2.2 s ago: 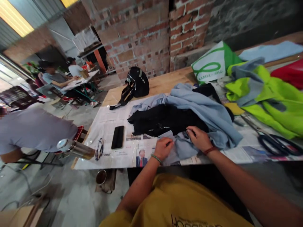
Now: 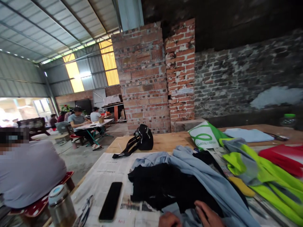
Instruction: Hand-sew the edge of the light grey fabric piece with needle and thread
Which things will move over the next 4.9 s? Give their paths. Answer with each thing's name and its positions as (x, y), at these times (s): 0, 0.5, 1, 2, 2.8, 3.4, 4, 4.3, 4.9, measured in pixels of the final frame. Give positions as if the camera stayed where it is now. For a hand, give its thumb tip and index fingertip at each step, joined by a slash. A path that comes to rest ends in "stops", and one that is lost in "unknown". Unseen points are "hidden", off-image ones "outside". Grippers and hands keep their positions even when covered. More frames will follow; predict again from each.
light grey fabric garment: (190, 218) outside outside (194, 222) (194, 220) (195, 214) (199, 216) stops
sewing needle with thread: (193, 204) (193, 204) (193, 198) outside outside (180, 222) (175, 226) (178, 226) (174, 225)
right hand: (197, 208)/(192, 205) (195, 207)/(191, 205) (195, 196)/(193, 195) outside outside (184, 225)/(181, 217) (176, 225)/outside (179, 224)/outside (175, 223)/(173, 226)

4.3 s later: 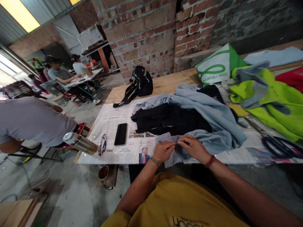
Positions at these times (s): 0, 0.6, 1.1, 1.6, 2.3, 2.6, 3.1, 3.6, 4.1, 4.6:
light grey fabric garment: (198, 135) (196, 135) (186, 147) (187, 146) (190, 143) (191, 143) (191, 145) (186, 150) stops
sewing needle with thread: (177, 142) (174, 142) (178, 129) (179, 124) (193, 112) (194, 112) (178, 122) (172, 137) (172, 140) (170, 136)
left hand: (174, 146)/(177, 144) (173, 146)/(175, 148) (174, 147)/(173, 151) (173, 147)/(172, 151) (173, 147)/(174, 147) (172, 147)/(174, 146) (172, 146)/(174, 145) (171, 145)/(172, 145) (171, 145)/(172, 145) (171, 146)/(174, 147)
right hand: (178, 141)/(177, 144) (175, 141)/(173, 143) (179, 127)/(178, 130) (180, 123)/(177, 124) (195, 114)/(191, 112) (196, 114)/(193, 113) (183, 124)/(176, 124) (176, 139)/(174, 143) (175, 140)/(171, 144) (172, 140)/(170, 137)

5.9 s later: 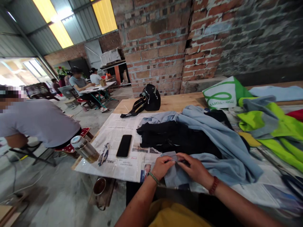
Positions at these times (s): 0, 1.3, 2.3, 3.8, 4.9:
light grey fabric garment: (204, 160) (207, 162) (192, 170) (198, 173) (195, 172)
sewing needle with thread: (177, 159) (179, 157) (183, 148) (225, 164) (225, 164)
left hand: (174, 162)/(175, 163) (175, 163)/(176, 165) (176, 164)/(176, 166) (175, 186)/(169, 183) (170, 175)/(164, 165)
right hand: (179, 163)/(174, 156) (182, 156)/(180, 157) (190, 143)/(189, 146) (231, 166)/(226, 165) (233, 165)/(228, 163)

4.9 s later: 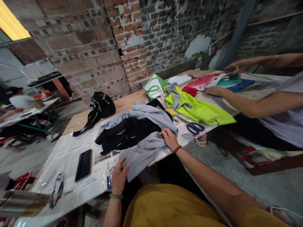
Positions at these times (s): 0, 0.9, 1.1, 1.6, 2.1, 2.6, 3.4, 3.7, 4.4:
light grey fabric garment: (146, 149) (148, 150) (149, 148) (145, 150) (145, 148) (144, 146) (146, 146) (146, 146) (149, 143)
sewing needle with thread: (160, 133) (163, 134) (168, 138) (176, 138) (140, 167) (135, 164) (134, 165) (134, 164) hidden
left hand: (128, 163)/(125, 158) (132, 166)/(131, 164) (130, 166)/(131, 165) (129, 166)/(130, 165) (129, 167)/(131, 163) (130, 167)/(133, 164) (133, 169)/(132, 161) (132, 169)/(135, 164) (131, 168)/(135, 164)
right hand: (163, 131)/(161, 132) (169, 128)/(169, 129) (171, 136)/(171, 134) (181, 133)/(182, 132) (140, 168)/(140, 169) (136, 166)/(137, 170) (136, 167)/(134, 169) (135, 166)/(135, 164) unknown

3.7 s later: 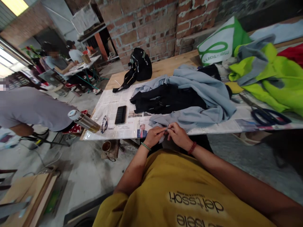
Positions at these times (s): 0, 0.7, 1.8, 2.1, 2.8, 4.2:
light grey fabric garment: (187, 117) (192, 114) (183, 118) (185, 118) (180, 122) (184, 117)
sewing needle with thread: (168, 129) hidden (168, 122) (164, 124) (176, 102) (164, 127)

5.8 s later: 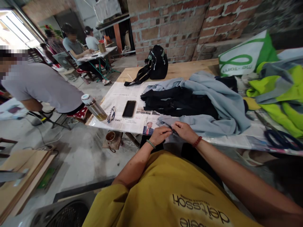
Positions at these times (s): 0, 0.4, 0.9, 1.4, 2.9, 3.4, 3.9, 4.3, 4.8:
sewing needle with thread: (172, 127) (172, 126) (175, 129) (171, 129) (255, 128) (181, 140) (174, 139) stops
left hand: (171, 132)/(173, 132) (170, 130)/(171, 131) (170, 130)/(170, 131) (171, 130)/(170, 132) (170, 132)/(170, 132) (169, 131)/(170, 131) (171, 137)/(174, 137) (173, 140)/(176, 141) (173, 140)/(175, 138)
right hand: (171, 125)/(175, 131) (174, 126)/(173, 129) (176, 133)/(175, 130) (172, 130)/(171, 131) (270, 120)/(270, 117) (186, 140)/(180, 142) (173, 141)/(171, 145) (173, 140)/(177, 147) (175, 140)/(175, 143)

